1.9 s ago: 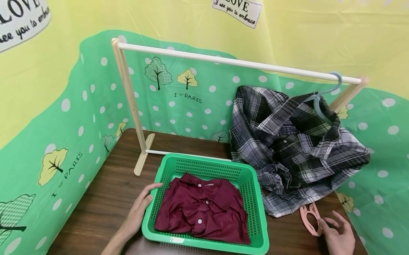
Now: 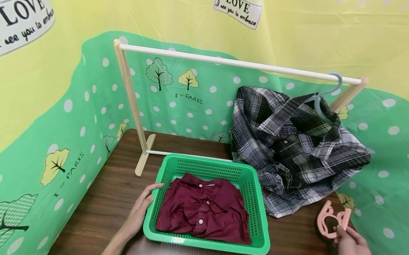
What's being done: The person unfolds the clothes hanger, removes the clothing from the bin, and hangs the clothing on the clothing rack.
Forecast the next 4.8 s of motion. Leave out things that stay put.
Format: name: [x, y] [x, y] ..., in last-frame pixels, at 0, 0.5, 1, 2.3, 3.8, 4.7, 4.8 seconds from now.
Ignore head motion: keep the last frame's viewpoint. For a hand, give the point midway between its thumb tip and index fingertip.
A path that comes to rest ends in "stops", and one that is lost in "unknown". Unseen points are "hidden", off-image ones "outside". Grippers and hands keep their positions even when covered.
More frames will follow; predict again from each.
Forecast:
pink folding hanger: hidden [350, 214] [338, 205] [246, 183] [218, 186] [213, 182] [214, 183]
left hand: [163, 190] [163, 190] [166, 188] [204, 187] [219, 183] [201, 172] [200, 173]

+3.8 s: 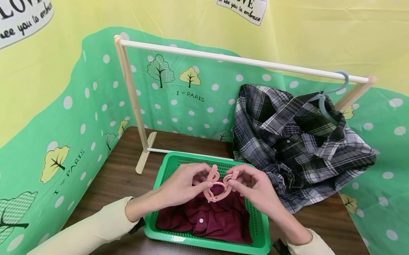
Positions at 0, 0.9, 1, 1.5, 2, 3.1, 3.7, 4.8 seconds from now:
left hand: [220, 182] [202, 171] [201, 172] [196, 177] [198, 179] [200, 182] stops
right hand: [235, 177] [255, 181] [256, 183] [264, 185] [260, 187] [248, 186] [251, 182] [263, 175]

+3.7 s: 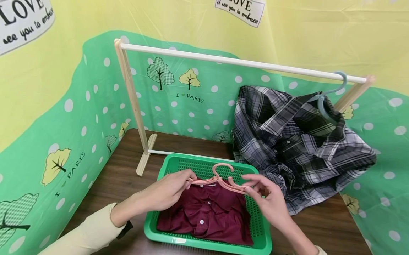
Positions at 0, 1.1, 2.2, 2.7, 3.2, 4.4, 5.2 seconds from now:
pink folding hanger: [218, 178] [219, 180] [212, 176] [211, 172] [214, 173] [227, 179] [225, 182]
left hand: [199, 184] [201, 184] [196, 179] [194, 177] [197, 176] [201, 179] [214, 177]
right hand: [251, 183] [263, 176] [280, 185] [273, 185] [268, 181] [241, 184] [239, 187]

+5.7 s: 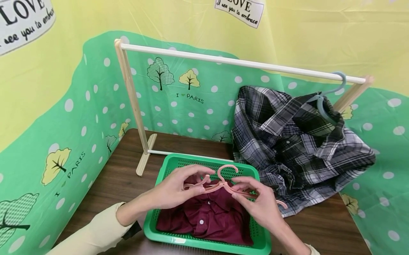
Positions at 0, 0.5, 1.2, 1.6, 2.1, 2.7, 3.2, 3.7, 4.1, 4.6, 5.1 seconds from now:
pink folding hanger: [224, 183] [232, 180] [250, 172] [253, 172] [259, 170] [256, 169] [254, 169] [257, 170] [260, 171] [261, 172] [268, 172]
left hand: [216, 181] [194, 165] [178, 164] [181, 170] [184, 164] [196, 175] [199, 179] [195, 183] [196, 181] [193, 177] [185, 170]
right hand: [239, 189] [248, 187] [264, 180] [266, 179] [271, 179] [269, 178] [267, 179] [269, 180] [272, 181] [273, 182] [280, 183]

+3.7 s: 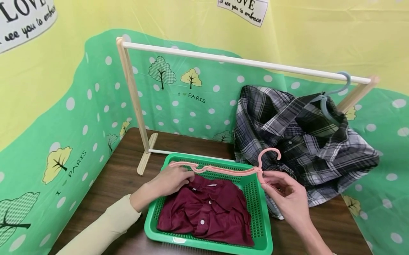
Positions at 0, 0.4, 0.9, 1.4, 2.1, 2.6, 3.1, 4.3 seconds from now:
pink folding hanger: [259, 170] [261, 171] [262, 172] [270, 172] [257, 180] [244, 182] [239, 181] [236, 183]
left hand: [196, 183] [197, 181] [194, 177] [186, 170] [195, 176] [212, 183] [227, 187] [229, 187]
right hand: [271, 180] [274, 182] [275, 182] [282, 184] [271, 191] [259, 190] [252, 190] [251, 192]

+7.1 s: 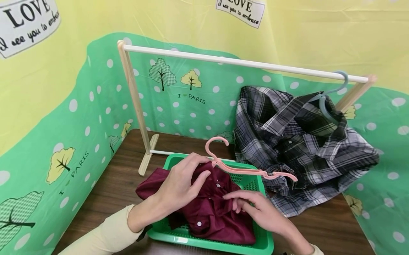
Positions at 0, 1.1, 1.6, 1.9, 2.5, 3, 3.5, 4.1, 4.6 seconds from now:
pink folding hanger: [217, 161] [210, 162] [207, 162] [205, 163] [205, 166] [204, 164] [204, 164] [204, 168] [212, 177]
maroon button shirt: [206, 206] [211, 204] [211, 203] [212, 203] [214, 203] [214, 201] [214, 202] [213, 204] [212, 205]
left hand: [216, 168] [210, 169] [207, 168] [207, 168] [208, 170] [207, 168] [207, 169] [207, 173] [214, 179]
right hand: [238, 200] [286, 185] [289, 184] unknown

